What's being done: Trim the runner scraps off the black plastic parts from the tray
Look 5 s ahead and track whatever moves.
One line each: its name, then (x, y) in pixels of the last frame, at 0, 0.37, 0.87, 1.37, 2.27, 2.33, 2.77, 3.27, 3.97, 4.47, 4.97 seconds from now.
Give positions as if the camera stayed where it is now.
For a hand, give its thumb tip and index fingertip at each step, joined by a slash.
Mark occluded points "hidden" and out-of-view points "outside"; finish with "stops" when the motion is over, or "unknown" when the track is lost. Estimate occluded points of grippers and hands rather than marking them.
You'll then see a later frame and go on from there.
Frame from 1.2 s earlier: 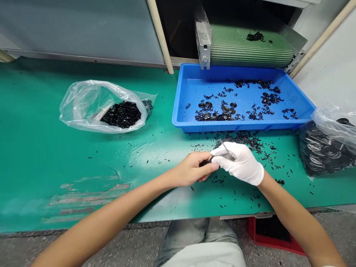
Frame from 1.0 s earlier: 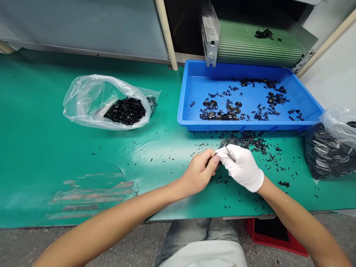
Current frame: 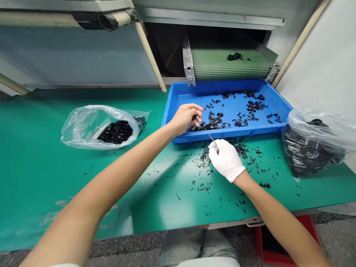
thin metal trimming tool: (215, 144) (219, 142) (211, 151) (213, 142) (231, 139) (231, 139) (236, 135) (237, 131) (207, 161) (202, 155) (204, 153)
bunch of round black plastic parts: (195, 117) (197, 131) (201, 157) (204, 158) (221, 115) (221, 115) (220, 115) (219, 115) (192, 164) (188, 163) (191, 166)
left hand: (198, 115)/(202, 110) (212, 120)/(212, 118) (204, 152)/(195, 161) (203, 156)/(198, 166) (221, 120)/(217, 117) (222, 121)/(219, 118) (218, 124)/(212, 121) (222, 123)/(217, 120) (196, 161)/(189, 168) (194, 162)/(197, 160) (194, 163)/(194, 169)
right hand: (213, 149)/(209, 151) (214, 142)/(211, 144) (200, 155)/(199, 146) (204, 146)/(207, 156) (225, 137)/(219, 134) (225, 137)/(219, 133) (228, 134)/(222, 130) (231, 131)/(225, 129) (195, 163)/(192, 158) (193, 162)/(196, 156) (191, 161)/(201, 164)

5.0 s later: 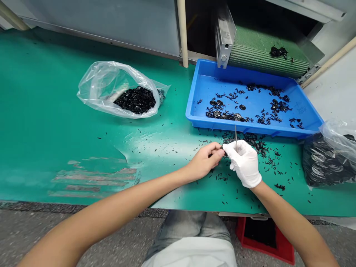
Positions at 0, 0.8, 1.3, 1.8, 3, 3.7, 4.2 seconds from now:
thin metal trimming tool: (236, 142) (228, 141) (229, 142) (239, 136) (242, 145) (225, 149) (231, 140)
bunch of round black plastic parts: (219, 153) (220, 155) (206, 129) hidden (221, 152) (219, 160) (204, 146)
left hand: (225, 150)/(219, 156) (220, 151)/(217, 160) (211, 122)/(202, 123) (222, 102)/(217, 102) (225, 151)/(223, 158) (219, 154)/(213, 165) (211, 139)/(200, 144)
right hand: (223, 147)/(228, 152) (222, 144)/(223, 155) (229, 147)/(232, 154) (235, 138)/(242, 149) (229, 141)/(229, 145) (221, 151)/(220, 159) (230, 144)/(229, 149)

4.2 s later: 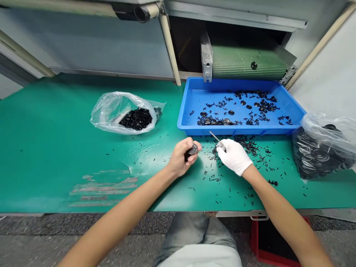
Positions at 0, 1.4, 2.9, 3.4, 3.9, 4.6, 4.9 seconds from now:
thin metal trimming tool: (220, 143) (224, 140) (220, 147) (216, 149) (220, 143) (222, 142) (229, 136)
bunch of round black plastic parts: (191, 151) hidden (205, 161) (211, 160) (191, 146) (198, 150) (200, 152)
left hand: (196, 144)/(189, 150) (204, 117)/(202, 114) (210, 152)/(210, 162) (212, 155)/(206, 167) (196, 138)/(189, 143) (211, 125)/(206, 122) (201, 107)/(203, 111)
right hand: (219, 147)/(219, 152) (221, 141)/(225, 150) (210, 152)/(209, 152) (212, 151)/(215, 159) (220, 149)/(216, 148) (220, 144)/(220, 150) (224, 138)/(223, 143)

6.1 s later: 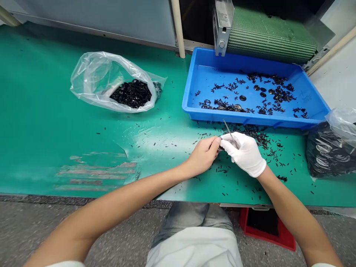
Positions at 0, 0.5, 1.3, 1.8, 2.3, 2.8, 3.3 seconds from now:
thin metal trimming tool: (232, 137) (231, 135) (240, 127) (256, 122) (240, 142) (241, 140) (234, 133)
bunch of round black plastic parts: (219, 146) (223, 146) (238, 107) (244, 91) (218, 145) (206, 146) (216, 145)
left hand: (221, 139)/(216, 151) (222, 139)/(216, 151) (242, 81)/(238, 87) (245, 94)/(240, 93) (231, 131)/(221, 143) (219, 134)/(219, 138) (228, 143)/(226, 149)
right hand: (222, 142)/(221, 143) (224, 135)/(225, 146) (236, 127)/(235, 136) (253, 116)/(246, 122) (225, 144)/(223, 140) (228, 134)/(231, 127) (223, 136)/(222, 132)

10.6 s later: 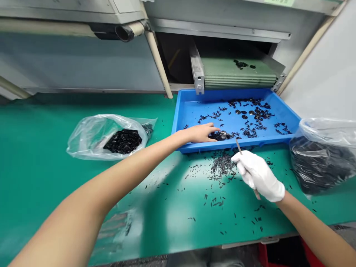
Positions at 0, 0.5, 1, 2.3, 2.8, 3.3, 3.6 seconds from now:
thin metal trimming tool: (246, 167) (247, 163) (254, 162) (211, 172) (221, 157) (222, 157) (227, 154)
bunch of round black plastic parts: (219, 135) (219, 135) (223, 129) (203, 178) (201, 175) (208, 135) (207, 135)
left hand: (217, 141)/(221, 132) (225, 138)/(228, 131) (222, 125)/(223, 126) (201, 172)/(201, 186) (200, 165)/(197, 177) (209, 141)/(210, 137) (207, 140)/(207, 139)
right hand: (241, 156)/(235, 164) (243, 151)/(236, 157) (251, 147)/(243, 149) (204, 174)/(200, 178) (211, 160)/(215, 169) (215, 159)/(214, 164) (217, 154)/(220, 161)

